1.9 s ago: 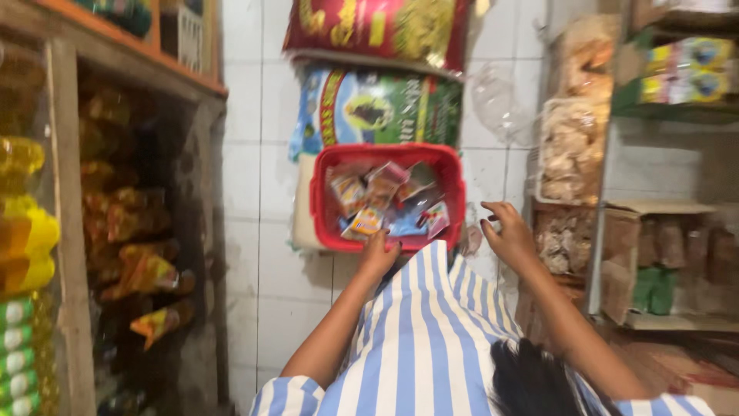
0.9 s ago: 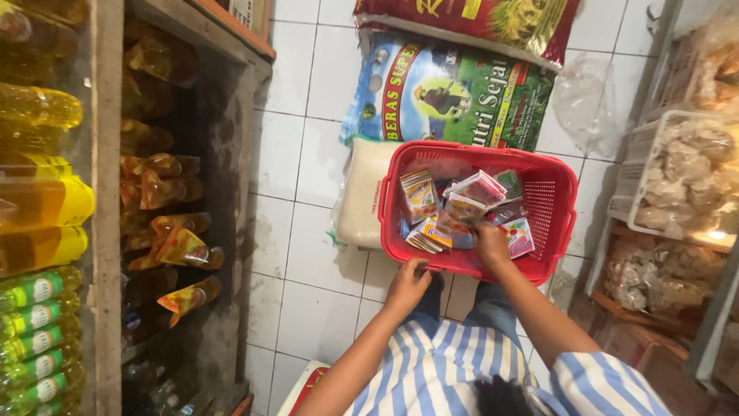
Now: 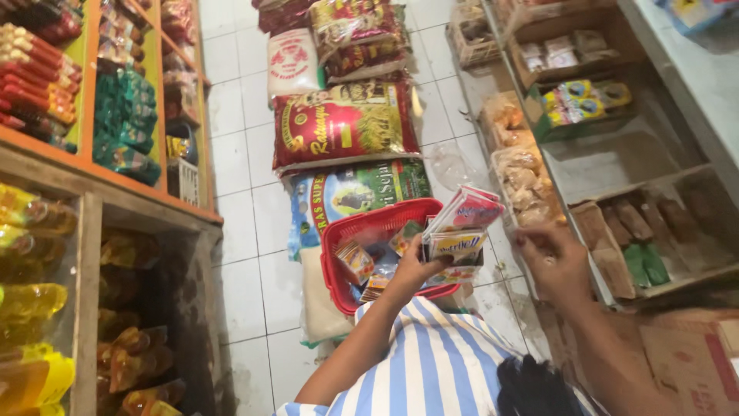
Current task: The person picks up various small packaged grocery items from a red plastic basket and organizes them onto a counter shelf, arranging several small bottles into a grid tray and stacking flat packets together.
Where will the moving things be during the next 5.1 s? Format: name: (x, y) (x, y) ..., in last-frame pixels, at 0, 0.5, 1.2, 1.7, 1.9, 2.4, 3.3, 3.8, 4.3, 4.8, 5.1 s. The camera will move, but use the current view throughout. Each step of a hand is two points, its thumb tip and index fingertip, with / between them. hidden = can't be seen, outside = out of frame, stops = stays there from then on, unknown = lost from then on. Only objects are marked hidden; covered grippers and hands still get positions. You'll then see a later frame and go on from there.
stack of pink and yellow Nutrijell packets: (461, 228) (495, 237) (511, 258) (542, 274) (547, 276) (687, 234) outside outside outside outside outside
left hand: (448, 261)/(440, 235) (474, 273)/(462, 234) (484, 285)/(479, 230) (506, 299)/(507, 257) (512, 296)/(517, 257) (630, 261)/(635, 211) outside outside outside outside (595, 178)/(604, 152)
right hand: (515, 242)/(515, 231) (534, 225)/(535, 208) (543, 291)/(531, 270) (569, 294)/(548, 270) (562, 287)/(550, 271) (650, 269)/(698, 231) (727, 207)/outside (722, 214)/outside (717, 191)/outside (735, 125)/outside (635, 195)/(657, 156)

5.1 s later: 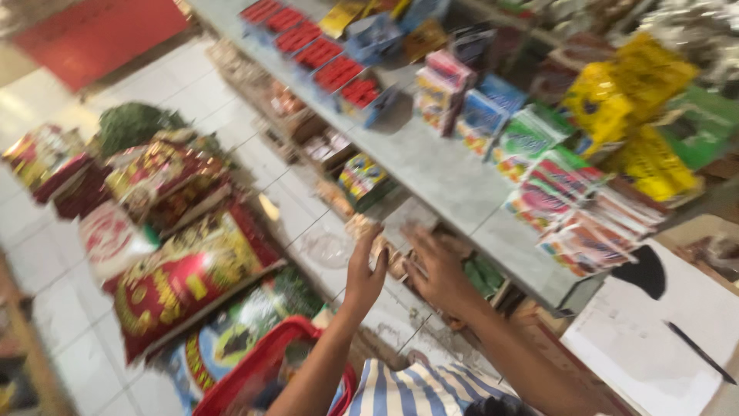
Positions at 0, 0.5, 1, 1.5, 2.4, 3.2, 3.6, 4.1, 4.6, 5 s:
stack of green Nutrijell packets: (296, 357) (296, 357) (296, 357) (303, 353) outside outside outside outside outside (366, 383)
small red-capped bottle with green label: hidden hidden hidden hidden (329, 380) (314, 372) (312, 376) (310, 382) (383, 377) (493, 388)
bunch of small red-capped bottles: hidden hidden hidden hidden (290, 386) (290, 386) (286, 386) (303, 393) (362, 383) (460, 386)
left hand: (384, 254)/(378, 230) outside/(306, 407) outside outside outside outside outside outside outside (367, 402)/(353, 373)
right hand: (408, 265)/(405, 227) (355, 381)/(344, 354) (326, 396)/(319, 379) (301, 366)/(302, 360) (339, 373)/(333, 366) (313, 378)/(312, 365) (295, 395)/(289, 395) (300, 396)/(302, 393) (367, 390)/(363, 380) (474, 396)/(467, 381)

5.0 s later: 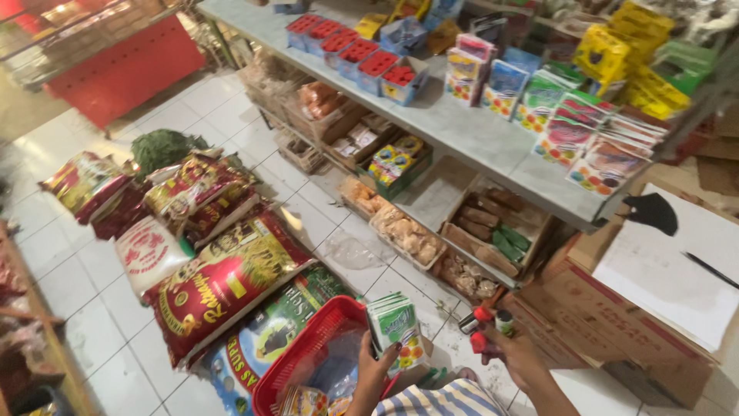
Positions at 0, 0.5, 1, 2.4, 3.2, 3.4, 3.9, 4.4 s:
stack of green Nutrijell packets: (396, 330) (437, 293) (379, 305) (492, 137) (536, 146) (534, 137) stops
small red-capped bottle with green label: (503, 322) (576, 309) (596, 300) (528, 178) (560, 198) (577, 207) (605, 242) (619, 264)
bunch of small red-capped bottles: (476, 324) (541, 304) (557, 302) (498, 173) (535, 185) (551, 193) (580, 224) (578, 256)
left hand: (397, 346)/(383, 327) (436, 309)/(424, 294) (384, 315)/(369, 307) (480, 154)/(472, 124) (516, 158)/(512, 132) (520, 151)/(508, 123) (578, 209)/(590, 198) (580, 265)/(586, 231)
right hand: (488, 327)/(482, 320) (556, 313)/(554, 300) (574, 305)/(568, 293) (501, 181)/(501, 163) (536, 192)/(539, 177) (552, 200)/(553, 185) (582, 237)/(584, 225) (593, 250)/(587, 250)

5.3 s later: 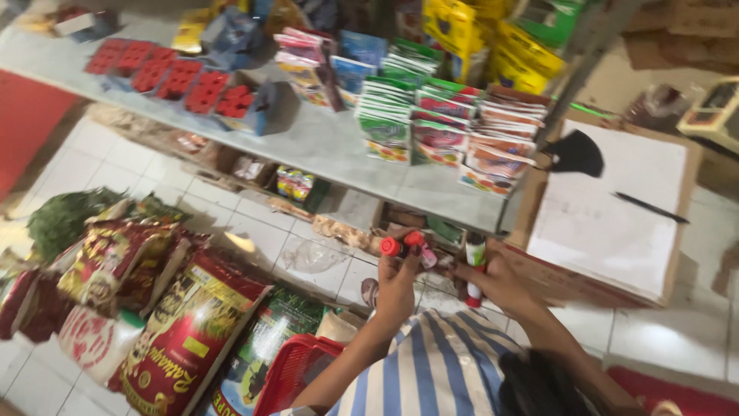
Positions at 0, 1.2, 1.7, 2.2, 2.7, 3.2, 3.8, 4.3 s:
small red-capped bottle with green label: (475, 251) (331, 223) (302, 187) (306, 184) (233, 84) (243, 81) (234, 98) (234, 98)
bunch of small red-capped bottles: (403, 246) (289, 235) (256, 195) (261, 194) (236, 173) stops
small red-capped bottle with white label: (473, 295) (359, 234) (326, 198) (323, 197) hidden hidden hidden (259, 107)
left hand: (415, 254)/(415, 237) (302, 239)/(290, 223) (266, 202)/(258, 186) (271, 203)/(261, 183) (248, 181)/(237, 163) (246, 181)/(237, 165) (244, 173)/(247, 157) (244, 170)/(246, 155)
right hand: (457, 269)/(462, 261) (335, 225)/(328, 221) (305, 189)/(298, 182) (307, 180)/(304, 175) (230, 87)/(226, 69) (236, 80)/(235, 68) (226, 145)/(226, 142) (257, 115)/(254, 93)

